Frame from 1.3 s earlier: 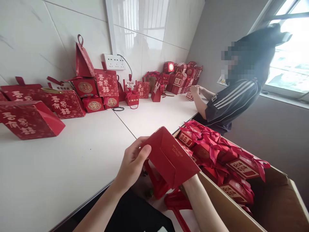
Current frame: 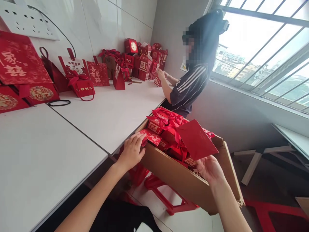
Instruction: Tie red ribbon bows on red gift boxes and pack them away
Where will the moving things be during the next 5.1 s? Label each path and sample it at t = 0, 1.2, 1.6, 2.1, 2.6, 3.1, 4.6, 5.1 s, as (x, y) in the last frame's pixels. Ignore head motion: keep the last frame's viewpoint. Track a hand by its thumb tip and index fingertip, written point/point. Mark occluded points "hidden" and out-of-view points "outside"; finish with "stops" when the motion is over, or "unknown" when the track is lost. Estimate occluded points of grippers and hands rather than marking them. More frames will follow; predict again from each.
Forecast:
red gift box with cartoon couple print: (197, 140) hidden hidden hidden hidden (167, 164) stops
red gift box with bow and round gold emblem: (82, 87) (82, 87) (82, 87) (75, 91) (50, 150) (28, 195) (39, 187) (49, 185)
left hand: (142, 147)/(146, 135) (100, 157)/(111, 145) (96, 155)/(102, 141) unknown

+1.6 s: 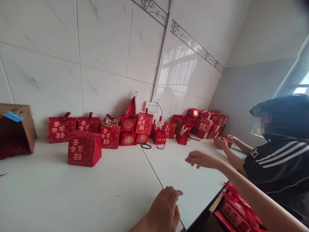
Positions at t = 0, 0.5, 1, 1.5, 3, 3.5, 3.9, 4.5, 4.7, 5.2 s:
red gift box with bow and round gold emblem: (159, 138) (157, 137) (154, 184) (145, 220) (150, 218) (159, 222) (169, 227) (171, 230) (171, 230) (174, 231)
right hand: (185, 161)/(189, 165) (156, 138)/(165, 132) (161, 197)/(157, 164) outside/(162, 187) (173, 214)/(175, 223) outside/(176, 193) outside/(194, 202) outside/(196, 204) outside/(196, 205) outside/(191, 204)

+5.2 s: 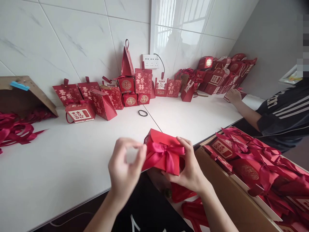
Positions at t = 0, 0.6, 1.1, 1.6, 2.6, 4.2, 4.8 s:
red gift box with bow and round gold emblem: (163, 153) (187, 151) (186, 152) (200, 156) outside outside outside
left hand: (145, 146)/(144, 148) (162, 149)/(164, 147) outside outside (209, 154)/(213, 146) stops
right hand: (165, 169)/(176, 136) (201, 148)/(182, 148) (202, 150)/(184, 150) (215, 154)/(201, 153) outside/(303, 183) outside (303, 213)/outside

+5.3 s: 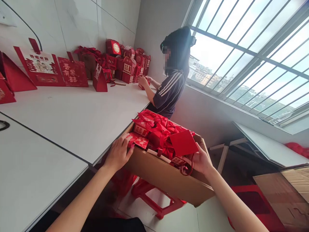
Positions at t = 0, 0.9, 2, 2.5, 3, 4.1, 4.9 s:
red gift box with bow and round gold emblem: (183, 145) (173, 145) hidden hidden hidden hidden hidden
left hand: (132, 146)/(132, 137) (132, 148)/(131, 134) outside unknown
right hand: (192, 143)/(185, 143) (172, 148)/(174, 133) unknown

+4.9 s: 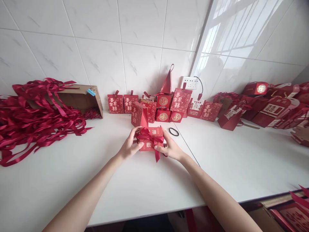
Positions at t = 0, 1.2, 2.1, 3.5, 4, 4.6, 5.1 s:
left hand: (144, 142)/(142, 128) (147, 152)/(141, 154) (130, 129)/(128, 128) (149, 142)/(144, 128) (147, 140)/(143, 128) (146, 137)/(143, 125) (144, 137)/(137, 134)
right hand: (154, 146)/(157, 125) (153, 154)/(160, 122) (156, 154)/(158, 124) outside unknown

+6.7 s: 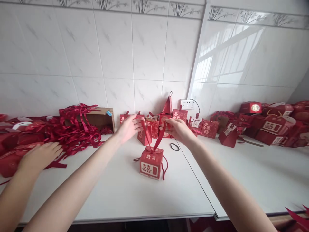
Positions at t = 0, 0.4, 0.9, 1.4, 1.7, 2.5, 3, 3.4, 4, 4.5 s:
red gift box with cream double-happiness label: (151, 163) (153, 165) (154, 174) (153, 183) (158, 184) (159, 192) (157, 193) (157, 191) (164, 190) (165, 189)
red satin ribbon: (153, 142) (157, 130) (154, 160) (153, 170) (157, 176) (160, 179) (157, 184) (157, 181) (164, 180) (165, 182)
left hand: (134, 115)/(137, 120) (151, 117)/(156, 116) (132, 131)/(120, 138) (140, 166)/(137, 160) (145, 179)/(138, 183) (154, 184)/(144, 195) (147, 183)/(136, 193) (148, 183)/(137, 192) (152, 182)/(143, 191) (153, 183)/(146, 192)
right hand: (170, 120)/(168, 124) (168, 116)/(160, 117) (175, 139)/(186, 147) (170, 171)/(177, 175) (172, 166)/(182, 168) (172, 176)/(176, 185) (175, 187)/(179, 194) (172, 187)/(175, 191) (175, 179)/(180, 186) (180, 182)/(185, 189)

